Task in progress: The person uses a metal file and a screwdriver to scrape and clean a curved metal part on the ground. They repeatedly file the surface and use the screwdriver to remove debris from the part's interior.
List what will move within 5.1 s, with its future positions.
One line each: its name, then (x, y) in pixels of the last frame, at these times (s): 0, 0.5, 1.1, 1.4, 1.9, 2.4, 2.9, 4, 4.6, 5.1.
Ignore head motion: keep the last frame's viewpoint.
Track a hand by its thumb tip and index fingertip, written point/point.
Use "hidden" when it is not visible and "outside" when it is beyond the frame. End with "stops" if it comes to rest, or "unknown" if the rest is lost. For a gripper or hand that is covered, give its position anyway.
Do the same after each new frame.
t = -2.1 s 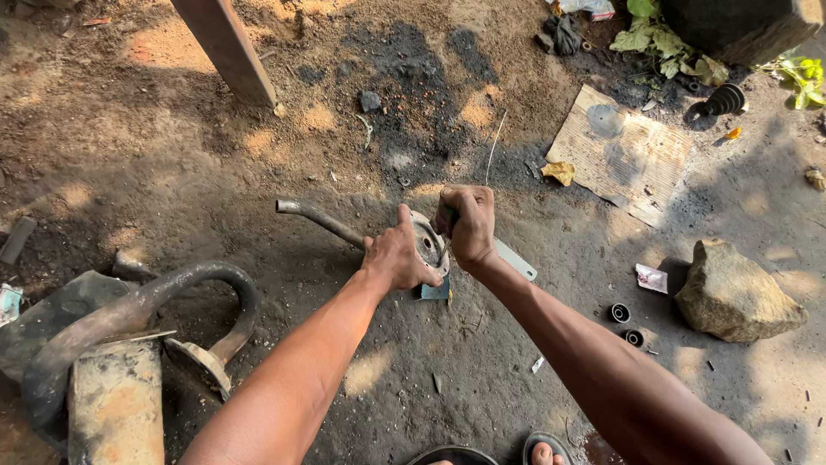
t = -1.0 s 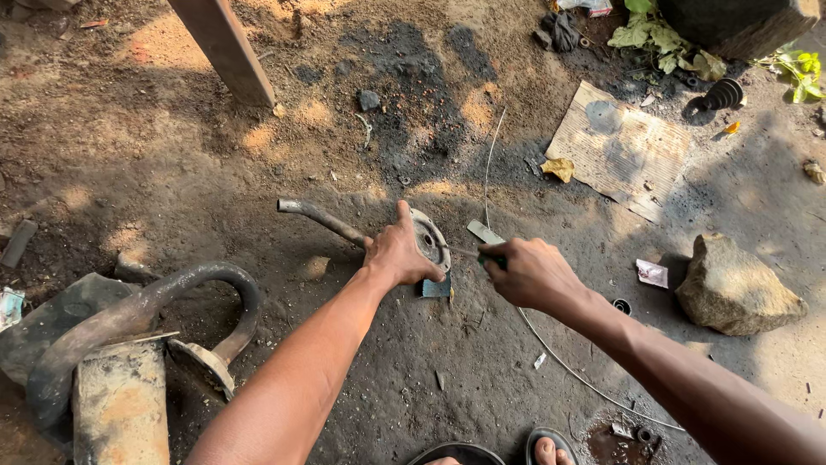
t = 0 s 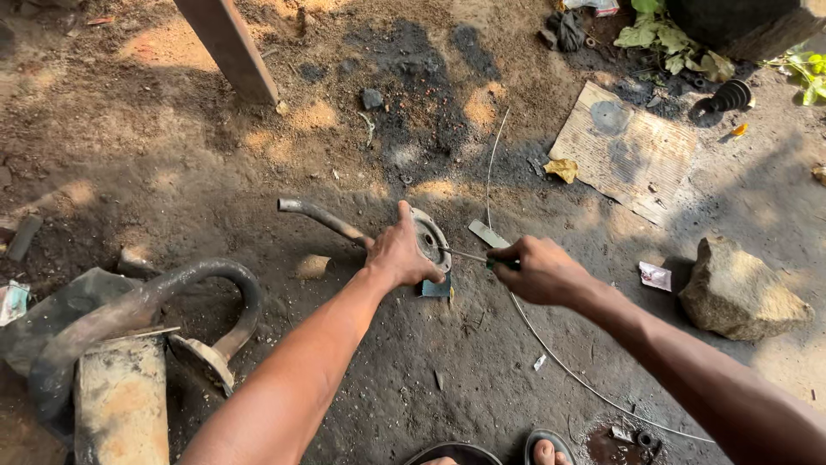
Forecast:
green-handled screwdriver: (488, 260) (482, 240) (487, 253) (484, 248) (475, 248) (482, 242) (467, 241) (457, 259) (486, 271) (508, 280)
right hand: (494, 266)/(486, 258) (496, 252)/(485, 243) (497, 260)/(486, 252) (491, 261)/(480, 259) (490, 256)/(480, 249) (495, 248)/(484, 242) (476, 247)/(466, 238) (466, 266)/(458, 251) (498, 285)/(486, 273) (513, 292)/(502, 285)

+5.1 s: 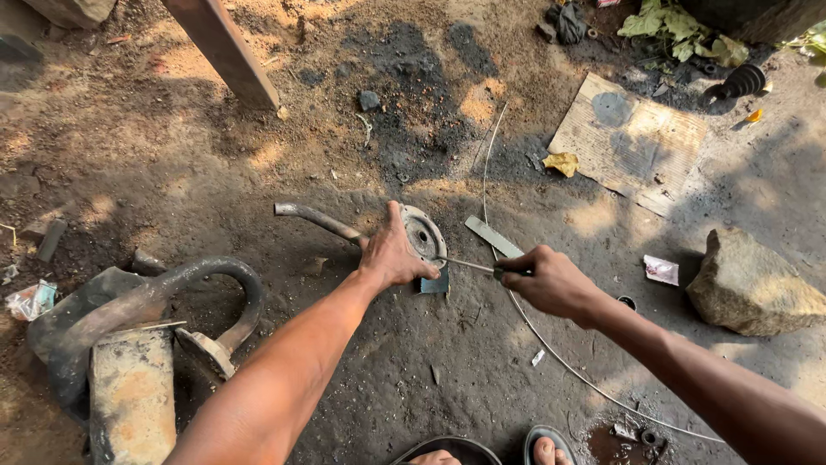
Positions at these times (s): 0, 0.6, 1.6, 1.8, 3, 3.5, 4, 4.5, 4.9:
curved metal pipe with round flange: (359, 238) (361, 237) (359, 239) (356, 238) (357, 233) (355, 229) (358, 229) (430, 243) (410, 208)
green-handled screwdriver: (493, 270) (464, 282) (460, 284) (460, 282) (490, 231) (436, 252) (486, 256) (494, 250) (541, 194)
left hand: (436, 275)/(390, 199) (436, 279)/(392, 209) (435, 277)/(386, 205) (430, 276)/(386, 206) (439, 268)/(380, 193) (431, 265)/(384, 195) (431, 262)/(396, 201) (429, 262)/(413, 246) (407, 219)/(389, 225)
right hand: (497, 282)/(488, 276) (475, 284)/(473, 288) (475, 306)/(479, 308) (478, 299)/(465, 276) (488, 244)/(485, 231) (452, 277)/(445, 245) (496, 272)/(486, 250) (504, 268)/(507, 251) (534, 223)/(540, 205)

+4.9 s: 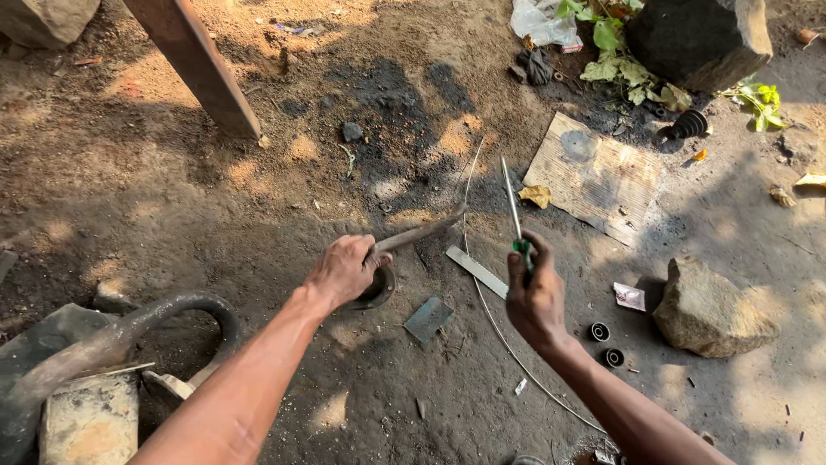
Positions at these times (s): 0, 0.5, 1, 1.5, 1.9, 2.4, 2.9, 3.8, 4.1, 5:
curved metal pipe with round flange: (390, 245) (383, 243) (397, 252) (396, 252) (397, 252) (401, 250) (402, 250) (401, 246) (389, 223) (384, 266)
green-handled screwdriver: (519, 232) (443, 225) (438, 234) (428, 252) (441, 234) (474, 200) (453, 221) (473, 198) (500, 184) (419, 256)
left hand: (387, 256)/(368, 262) (383, 250)/(366, 261) (378, 239)/(364, 268) (380, 237)/(362, 263) (372, 229)/(357, 259) (367, 228)/(358, 254) (363, 221)/(356, 249) (368, 216)/(352, 246) (352, 197)/(341, 231) (337, 229)/(343, 259)
right hand: (513, 261)/(518, 244) (468, 251)/(473, 260) (458, 256)/(471, 269) (461, 260)/(471, 266) (463, 250)/(473, 258) (492, 214)/(497, 227) (472, 234)/(482, 253) (476, 228)/(479, 243) (515, 206)/(509, 221) (454, 267)/(447, 293)

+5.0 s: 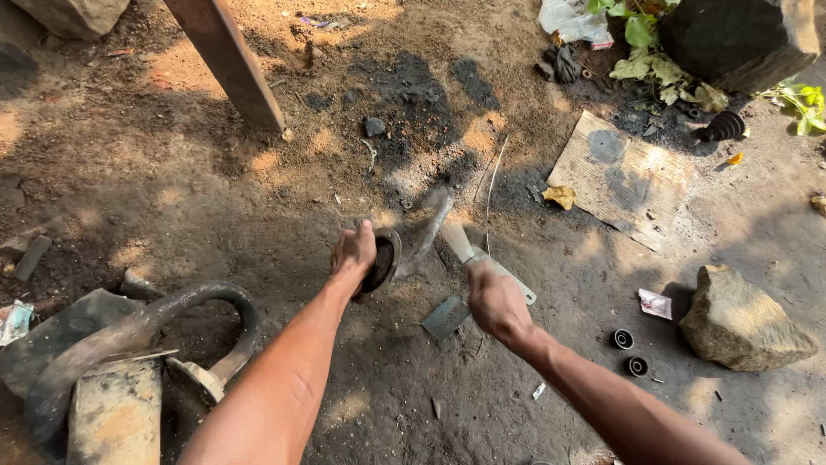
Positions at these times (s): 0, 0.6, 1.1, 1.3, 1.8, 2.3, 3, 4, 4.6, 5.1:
curved metal pipe with round flange: (408, 264) (407, 264) (426, 247) (422, 256) (400, 271) (460, 288) stops
green-handled screwdriver: (465, 253) (464, 257) (522, 223) (587, 254) (661, 224) stops
long thin metal wire: (488, 232) (488, 232) (488, 232) (488, 232) (488, 232) (585, 284) (594, 181) (447, 232) (617, 135) (468, 234)
flat metal file blade: (510, 279) (510, 279) (510, 279) (510, 279) (529, 274) (651, 263) stops
left hand: (362, 225)/(367, 255) (362, 226)/(370, 246) (382, 207)/(374, 242) (402, 220)/(380, 239) (382, 242)/(357, 245) (501, 245)/(479, 184) (590, 162)/(566, 147) (497, 184)/(498, 197) (467, 218)/(464, 224) (457, 233)/(451, 251)
right hand: (479, 267)/(470, 293) (483, 267)/(481, 293) (523, 236)/(523, 260) (590, 263)/(596, 262) (510, 311)/(518, 312) (566, 241)/(547, 230) (614, 18)/(609, 35) (636, 115)/(600, 125) (600, 140)/(579, 141) (555, 173)/(595, 112)

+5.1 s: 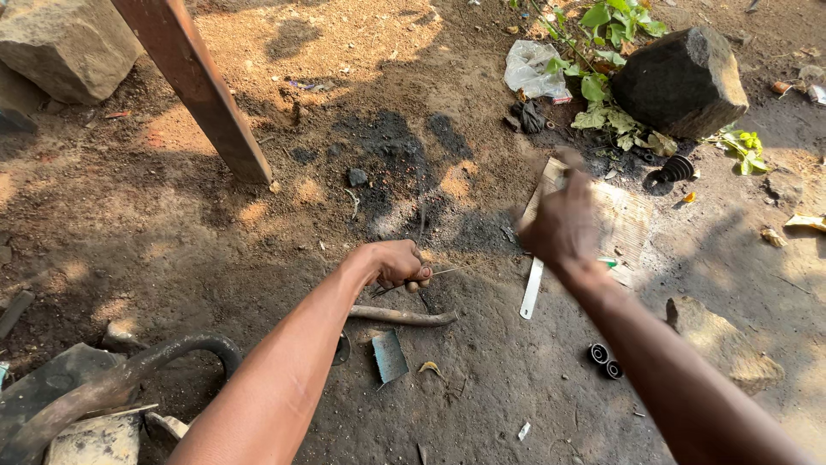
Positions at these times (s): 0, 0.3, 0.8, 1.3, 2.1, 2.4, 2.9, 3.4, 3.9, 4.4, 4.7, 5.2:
curved metal pipe with round flange: (374, 314) (374, 314) (374, 314) (374, 314) (362, 311) (365, 312) (366, 310) (366, 308) (360, 308) (361, 307) (363, 301) (365, 298)
long thin metal wire: (439, 271) (439, 275) (433, 272) (443, 273) (595, 333) (599, 329) (585, 306) (568, 298) (479, 291) (462, 299) (475, 300) (569, 270)
left hand: (427, 271)/(422, 289) (427, 274)/(420, 291) (433, 279)/(425, 299) (428, 280)/(433, 290) (436, 335)/(428, 318) (456, 328)/(445, 309) (429, 319)/(439, 323) (451, 318)/(456, 304) (443, 305)/(457, 297) (438, 315)/(453, 279) (437, 312)/(452, 277) (435, 308)/(450, 262)
right hand: (510, 213)/(539, 160) (456, 261)/(425, 216) (450, 275)/(439, 279) (457, 278)/(442, 272) (494, 305)/(487, 305) (493, 308)/(485, 309) (483, 309)/(473, 308) (478, 304)/(468, 289) (503, 299)/(491, 298) (497, 284)/(470, 283) (511, 297)/(489, 298) (505, 279)/(483, 274)

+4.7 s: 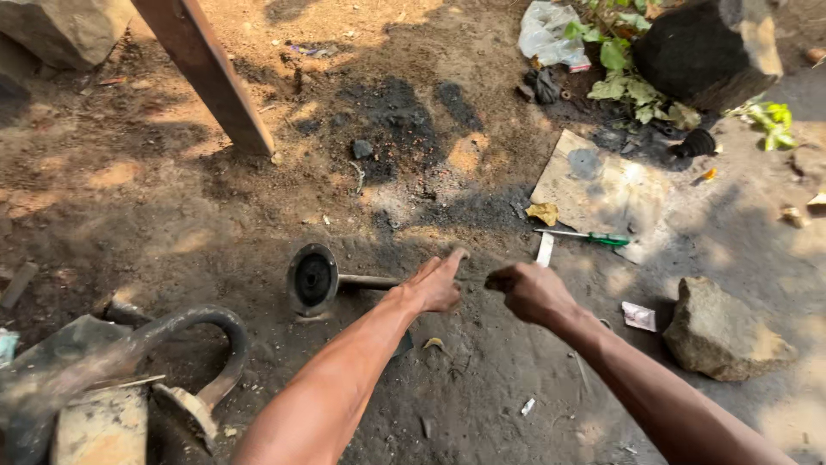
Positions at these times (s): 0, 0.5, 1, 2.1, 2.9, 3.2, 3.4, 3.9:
long thin metal wire: (480, 282) (579, 253) (487, 245) (460, 269) (460, 272) (470, 265) (455, 264) (477, 255)
left hand: (440, 293)/(456, 258) (438, 289)/(455, 242) (467, 269)/(447, 274) (446, 263)/(447, 268) (445, 263)/(465, 256) (450, 272)/(438, 273) (448, 271)/(442, 272) (432, 275)/(439, 273)
right hand: (517, 279)/(494, 280) (511, 261)/(489, 256) (498, 254)/(489, 252) (475, 266)/(462, 265) (474, 276)/(459, 277) (492, 271)/(475, 269) (468, 268)/(451, 263) (496, 262)/(476, 257)

